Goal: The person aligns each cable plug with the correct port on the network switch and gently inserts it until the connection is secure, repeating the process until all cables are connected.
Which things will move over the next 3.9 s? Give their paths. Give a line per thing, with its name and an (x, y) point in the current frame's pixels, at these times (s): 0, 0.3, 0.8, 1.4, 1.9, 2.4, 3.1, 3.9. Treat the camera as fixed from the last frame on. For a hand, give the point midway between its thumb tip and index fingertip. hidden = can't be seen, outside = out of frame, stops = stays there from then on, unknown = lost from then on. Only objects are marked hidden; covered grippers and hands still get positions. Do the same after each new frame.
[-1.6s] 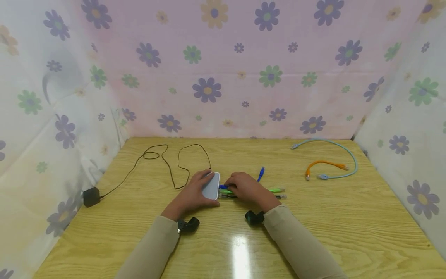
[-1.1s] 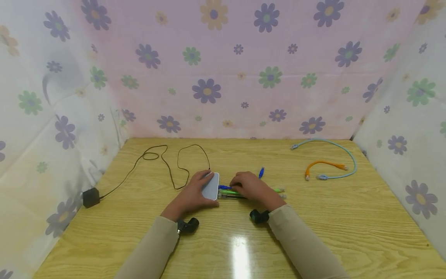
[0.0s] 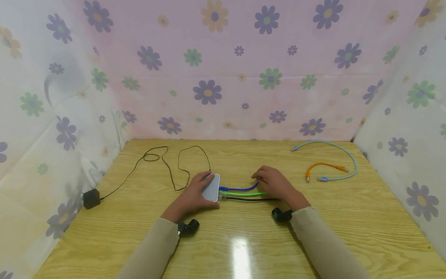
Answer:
right hand: (249, 180) (260, 178) (275, 174) (288, 170) (298, 168) (302, 170) (300, 176) (294, 174)

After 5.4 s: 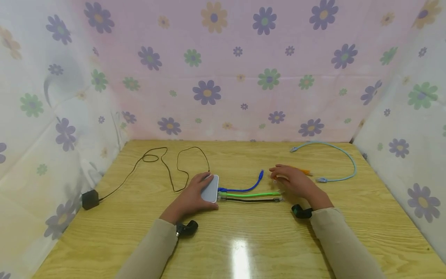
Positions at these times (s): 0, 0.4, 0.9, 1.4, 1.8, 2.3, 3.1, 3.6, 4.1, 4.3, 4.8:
orange ethernet cable: (304, 171) (302, 174) (300, 177) (259, 175) (254, 176) (263, 171) (279, 183) (269, 187) (258, 191) (257, 192) (258, 200)
right hand: (269, 180) (265, 180) (260, 178) (253, 176) (248, 177) (247, 172) (253, 155) (244, 161) (234, 167) (231, 170) (226, 176)

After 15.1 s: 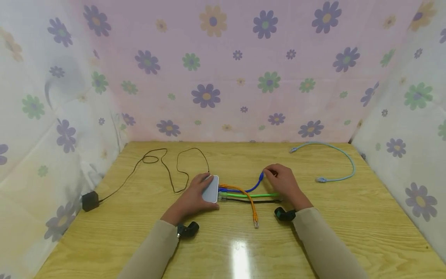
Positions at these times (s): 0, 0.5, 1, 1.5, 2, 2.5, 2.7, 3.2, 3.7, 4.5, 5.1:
light blue ethernet cable: (345, 153) (345, 153) (345, 153) (345, 153) (345, 153) (345, 153) (345, 153) (344, 153) (344, 153) (340, 155) (335, 156)
right hand: (259, 171) (271, 170) (282, 169) (293, 170) (302, 172) (305, 175) (307, 178) (314, 180) (320, 181) (308, 176) (299, 174)

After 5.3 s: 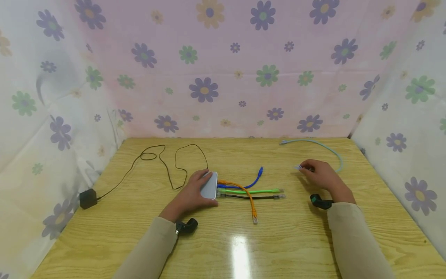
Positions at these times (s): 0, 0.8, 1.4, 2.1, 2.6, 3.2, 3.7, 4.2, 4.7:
light blue ethernet cable: (331, 150) (322, 152) (316, 154) (309, 156) (302, 156) (292, 155) (282, 153) (274, 151) (270, 151)
right hand: (295, 169) (285, 169) (276, 171) (266, 175) (258, 176) (248, 175) (239, 175) (231, 175) (226, 176)

